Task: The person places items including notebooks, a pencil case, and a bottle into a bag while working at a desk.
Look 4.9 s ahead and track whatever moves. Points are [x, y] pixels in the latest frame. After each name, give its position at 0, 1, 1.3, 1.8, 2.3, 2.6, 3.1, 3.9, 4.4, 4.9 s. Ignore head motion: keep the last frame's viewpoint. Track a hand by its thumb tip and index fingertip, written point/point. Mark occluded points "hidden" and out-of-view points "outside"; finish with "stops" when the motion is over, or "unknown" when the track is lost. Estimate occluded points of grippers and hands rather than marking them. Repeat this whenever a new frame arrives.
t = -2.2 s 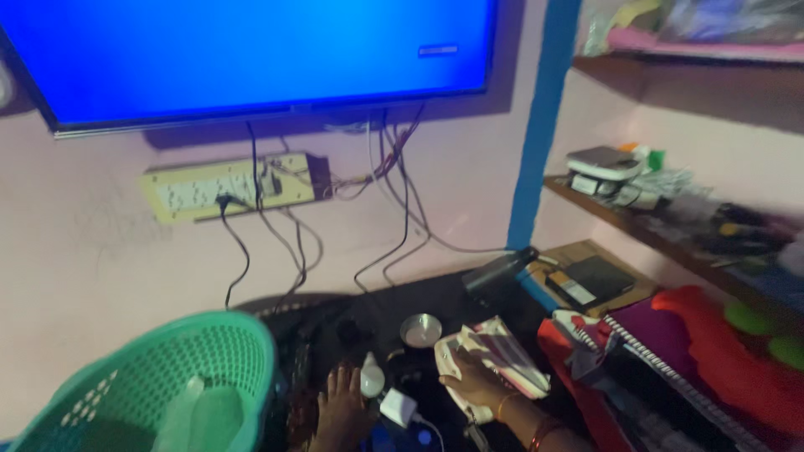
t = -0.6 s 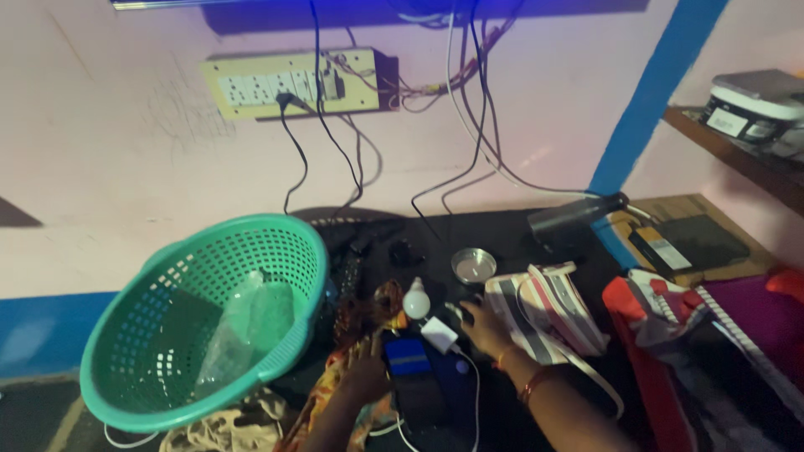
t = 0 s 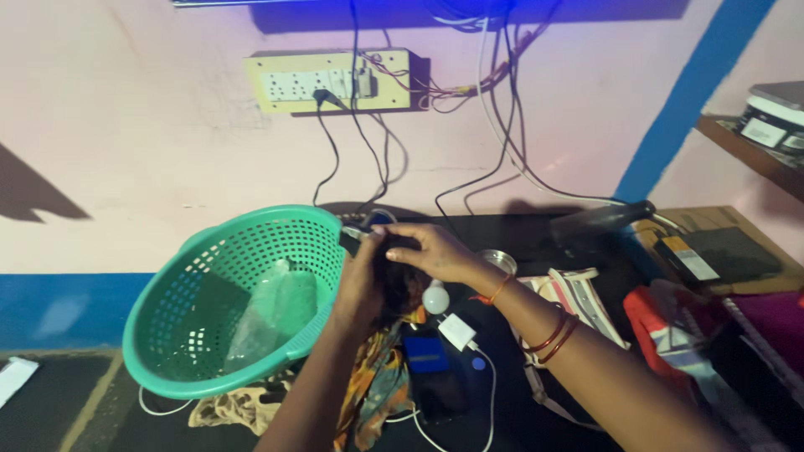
black smartphone: [433, 372] [417, 352] [417, 355] [438, 358] [455, 340] [545, 318] [560, 325] stops
white charger with cable: [457, 331] [457, 331] [457, 331] [457, 331] [457, 331] [457, 331] [462, 333] [482, 278] [540, 201] [487, 229]
orange patterned scarf: [374, 383] [374, 383] [374, 383] [385, 354] [370, 372] stops
small black and silver items: [374, 245] [306, 317] [299, 314] stops
left hand: [380, 231]/[388, 232] [304, 303]/[265, 279] [383, 318]/[380, 285] [389, 403]/[383, 362] [403, 398]/[389, 357] [469, 403]/[447, 358] [443, 387]/[432, 377] [467, 328]/[445, 288] [420, 295]/[412, 292] [508, 154]/[539, 155]
right hand: [387, 256]/[378, 227] [397, 353]/[429, 317] [404, 363]/[437, 323] [427, 381]/[455, 339] [451, 370]/[473, 311] [526, 335]/[557, 285] [470, 372]/[477, 331] [493, 255]/[489, 256] [551, 192]/[541, 186] [493, 230]/[490, 240]

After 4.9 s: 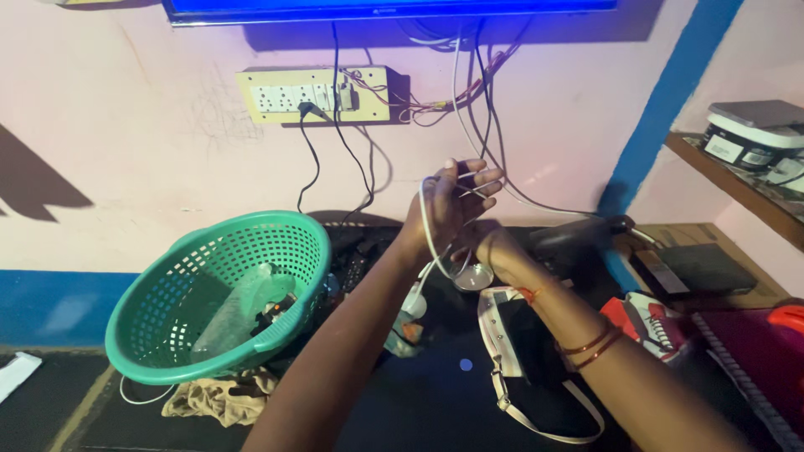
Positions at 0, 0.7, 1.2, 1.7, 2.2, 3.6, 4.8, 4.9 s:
green plastic basket: [219, 296] [219, 296] [219, 296] [219, 296] [219, 296] [219, 296] [238, 306] [231, 317]
white charger with cable: [442, 232] [275, 161] [102, 105] [232, 257] [279, 289] [250, 269] stops
white light bulb: [415, 304] [415, 304] [415, 304] [415, 304] [420, 306] [231, 268] stops
beige cloth: [220, 398] [220, 398] hidden hidden hidden [243, 387] [160, 276] [160, 276]
orange patterned scarf: [404, 334] [404, 334] [404, 334] [404, 334] [404, 334] [334, 369] [407, 281] [407, 281]
left hand: [449, 159]/[484, 162] [303, 172]/[299, 158] [143, 115]/[135, 117] [244, 283]/[239, 271] [288, 315]/[263, 279] [225, 393]/[192, 392] [152, 354]/[131, 364] [145, 389]/[145, 389]
right hand: [453, 235]/[451, 245] [286, 111]/[279, 110] [272, 299]/[272, 300] [266, 267]/[279, 242] [414, 309]/[433, 310] [368, 356]/[365, 336] [329, 287]/[327, 286] [324, 290]/[322, 287]

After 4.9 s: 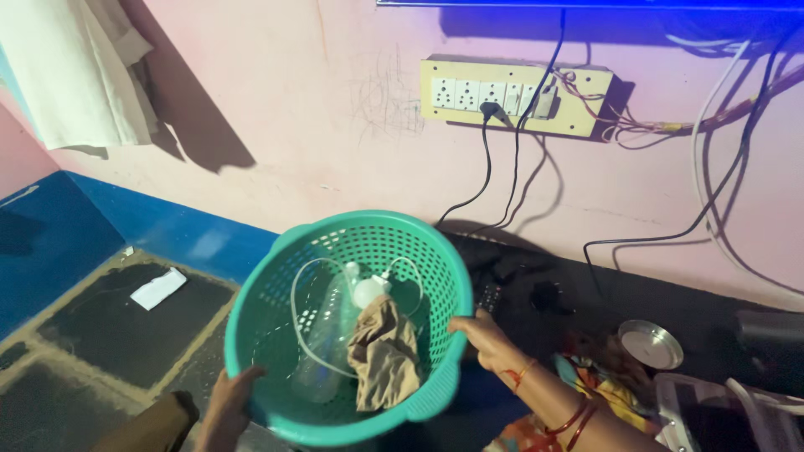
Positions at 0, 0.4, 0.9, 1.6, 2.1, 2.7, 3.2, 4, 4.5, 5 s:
green plastic basket: [349, 326] [241, 347] [270, 356] [357, 325] [350, 330] [346, 340] [347, 354] [368, 359] [335, 363] [340, 364]
blue checked cloth: hidden [433, 312] [446, 310] [384, 230] [362, 330] stops
black plug adapter: hidden hidden hidden hidden hidden hidden [546, 351] [559, 230] [655, 331] hidden
left hand: [260, 371]/[259, 368] [166, 444]/[162, 436] [177, 445]/[175, 437] [262, 370]/[260, 357] [257, 372]/[254, 358] [252, 384]/[248, 370] [244, 400]/[244, 387] [260, 407]/[263, 391] [216, 383]/[236, 380] [236, 402]/[221, 400]
right hand: [450, 327]/[447, 322] [433, 320]/[444, 295] [444, 322]/[452, 279] [403, 259]/[408, 236] [497, 305]/[518, 296] [517, 333]/[523, 329] [533, 306]/[533, 309] [565, 183]/[557, 181] [684, 290]/[679, 298] [524, 303]/[518, 310]

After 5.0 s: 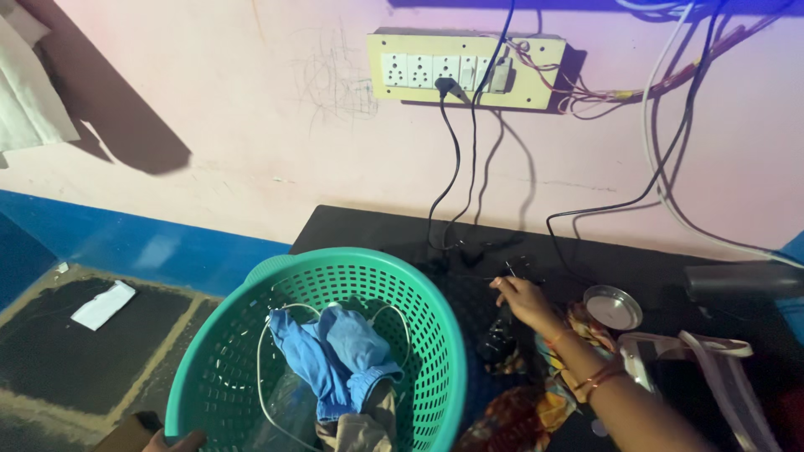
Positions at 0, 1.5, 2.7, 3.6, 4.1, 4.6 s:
green plastic basket: [317, 364] [350, 318] [352, 360] [402, 337] [390, 344] [332, 284]
white charger with cable: hidden hidden hidden [270, 299] [243, 304] [32, 217]
pair of black remote controls: hidden [439, 241] [381, 324] [382, 280] stops
left hand: [206, 422]/[189, 421] [413, 276]/[392, 261] [249, 357]/[205, 351] [292, 313]/[252, 282] [256, 314]/[243, 296] [92, 236]/[38, 182]
right hand: [498, 280]/[493, 286] [423, 284]/[421, 255] [427, 354]/[395, 327] outside/[389, 417] [394, 446]/[385, 442] [295, 355]/[292, 337]

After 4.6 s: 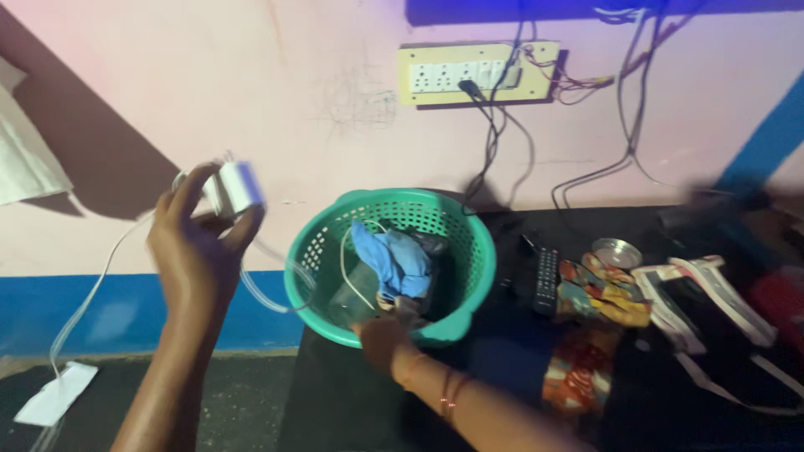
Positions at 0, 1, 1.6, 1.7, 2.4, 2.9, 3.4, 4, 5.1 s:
orange patterned scarf: [593, 320] [593, 320] [598, 309] [605, 316] [621, 286] stops
white charger with cable: [235, 188] [380, 282] [412, 287] stops
black plug adapter: hidden [522, 297] [522, 297] [522, 297] [511, 313] [505, 323] [526, 291] [453, 331] hidden
small black charger: hidden [541, 245] [541, 245] [541, 245] [527, 251] [549, 251] [578, 254] [603, 207] [569, 238]
left hand: [259, 210]/[217, 166] [384, 284]/[376, 274] [504, 279]/[510, 256] [516, 319]/[524, 297] [533, 317]/[498, 288] [533, 328]/[498, 320] [548, 294]/[526, 296] [477, 342]/[457, 317] [508, 337]/[499, 322]
right hand: [365, 341]/[358, 326] [540, 373]/[544, 343] [552, 329]/[558, 314] [551, 320]/[553, 318] [523, 266]/[518, 242] [542, 263]/[548, 241] [563, 267]/[576, 249] [592, 205]/[592, 209] [562, 221]/[561, 239]

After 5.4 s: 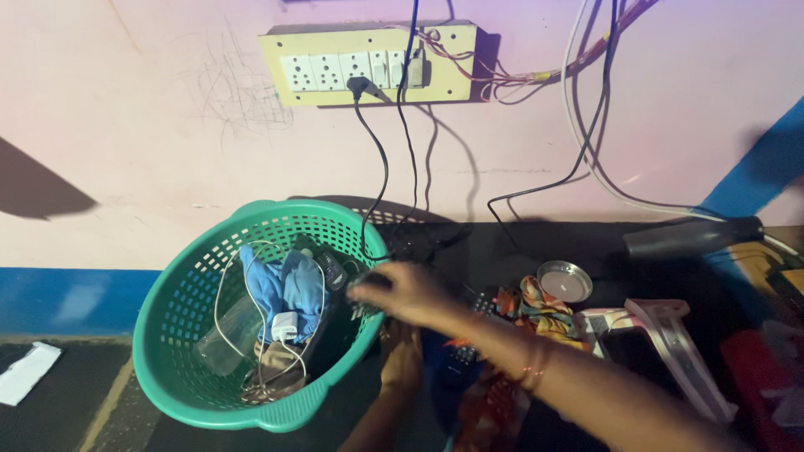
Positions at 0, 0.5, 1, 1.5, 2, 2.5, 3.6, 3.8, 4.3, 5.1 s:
small black charger: [369, 289] [343, 335] stops
black power cord: [383, 173] [383, 173] [391, 171] [381, 154] [382, 158] [388, 166] [392, 160] [388, 158] [392, 162] [378, 125]
black power adapter with cable: [418, 247] [418, 247] [418, 247] [418, 247] [418, 247] [418, 247] [418, 247] [418, 247] [411, 275] [363, 163]
left hand: [416, 361]/[412, 325] [408, 400]/[398, 395] [391, 245]/[391, 244] [398, 249]/[407, 253] [393, 254]/[401, 255] [389, 250]/[396, 248] [378, 250]/[376, 242] [378, 240]/[372, 237] [380, 237]/[371, 234] [304, 248]/[308, 240]
right hand: [357, 296]/[364, 290] [349, 298]/[350, 287] [412, 230]/[411, 226] [392, 244]/[393, 240] [398, 273]/[399, 273] [416, 189]/[424, 207] [494, 218]/[518, 201] [427, 247]/[431, 248] [420, 296]/[418, 275] [387, 157]/[362, 149]

